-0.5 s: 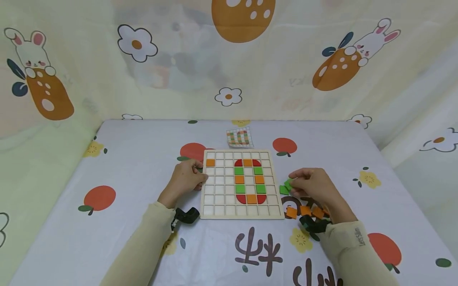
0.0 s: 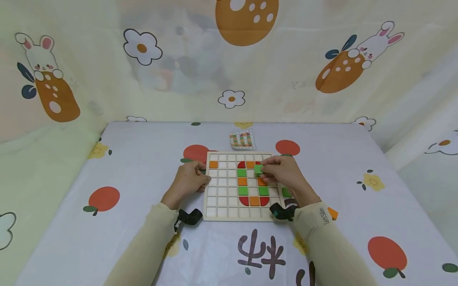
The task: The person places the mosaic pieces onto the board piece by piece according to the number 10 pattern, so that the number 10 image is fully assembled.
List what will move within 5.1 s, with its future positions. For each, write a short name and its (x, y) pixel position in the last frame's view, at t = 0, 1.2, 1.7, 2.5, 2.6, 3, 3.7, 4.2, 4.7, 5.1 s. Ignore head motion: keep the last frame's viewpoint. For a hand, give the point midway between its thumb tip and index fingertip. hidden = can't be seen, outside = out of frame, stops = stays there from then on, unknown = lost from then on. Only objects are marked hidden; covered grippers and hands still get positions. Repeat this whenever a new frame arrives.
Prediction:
green square mosaic tile: (258, 169) (223, 163) stops
orange square mosaic tile: (309, 213) (309, 213) (309, 213) (309, 213) (309, 213) (308, 212) (308, 214) (269, 185) (234, 173) (224, 171)
right hand: (267, 166) (232, 159) (233, 158) (301, 187) (305, 195) (310, 210) (311, 208) (277, 180) (243, 168) (234, 166)

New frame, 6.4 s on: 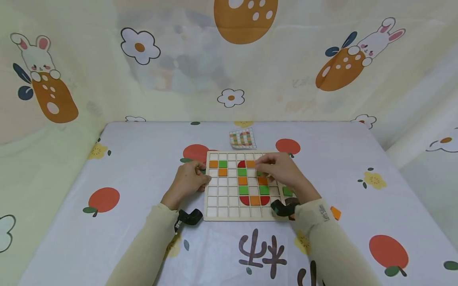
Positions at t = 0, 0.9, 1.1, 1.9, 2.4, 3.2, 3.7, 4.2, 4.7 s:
green square mosaic tile: (288, 191) (286, 188) (276, 180) (232, 177) (223, 179) stops
right hand: (262, 165) (290, 184) (283, 175) (242, 173) (233, 174) (232, 175) (267, 179) (299, 208) (300, 214)

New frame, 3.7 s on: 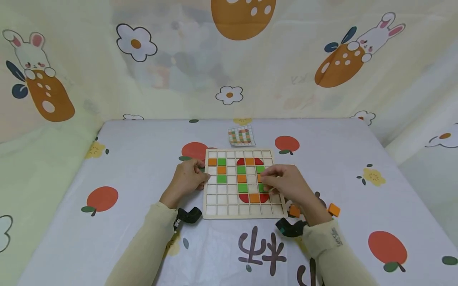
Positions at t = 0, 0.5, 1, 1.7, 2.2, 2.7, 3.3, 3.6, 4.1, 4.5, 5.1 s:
orange square mosaic tile: (295, 211) (293, 210) (294, 212) (261, 195) (233, 186) (224, 187) stops
right hand: (266, 176) (298, 205) (299, 212) (270, 189) (243, 181) (233, 181) (231, 183) (232, 182) (276, 179) (314, 185) (321, 208)

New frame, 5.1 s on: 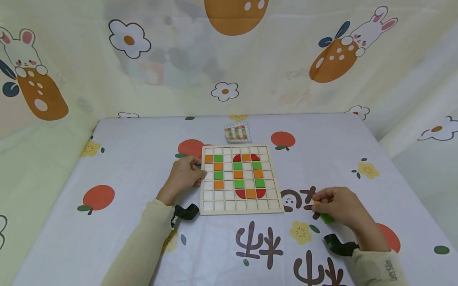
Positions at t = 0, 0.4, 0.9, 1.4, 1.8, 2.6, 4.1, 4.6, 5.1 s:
green square mosaic tile: (326, 218) (327, 216) (320, 215) (269, 202) (238, 191) (219, 193) stops
orange square mosaic tile: (329, 204) (329, 204) (329, 204) (329, 204) (329, 204) (329, 204) (328, 203) (318, 200) (261, 194)
right hand: (317, 203) (327, 209) (325, 214) (277, 196) (248, 187) (229, 188) (333, 201) (322, 197) (270, 189)

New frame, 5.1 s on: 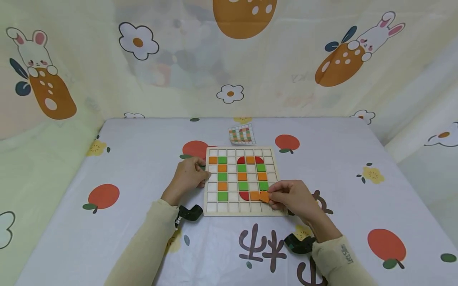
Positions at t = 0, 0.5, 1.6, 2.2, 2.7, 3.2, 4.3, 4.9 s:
orange square mosaic tile: (265, 196) (240, 193) (234, 196) (233, 197) (233, 197) (233, 197) (233, 197) hidden
orange square mosaic tile: (316, 205) (316, 205) (316, 205) (316, 205) (312, 203) (307, 204) (231, 191) hidden
right hand: (274, 192) (250, 188) (243, 189) (257, 187) (313, 199) (311, 202) (240, 188) unknown

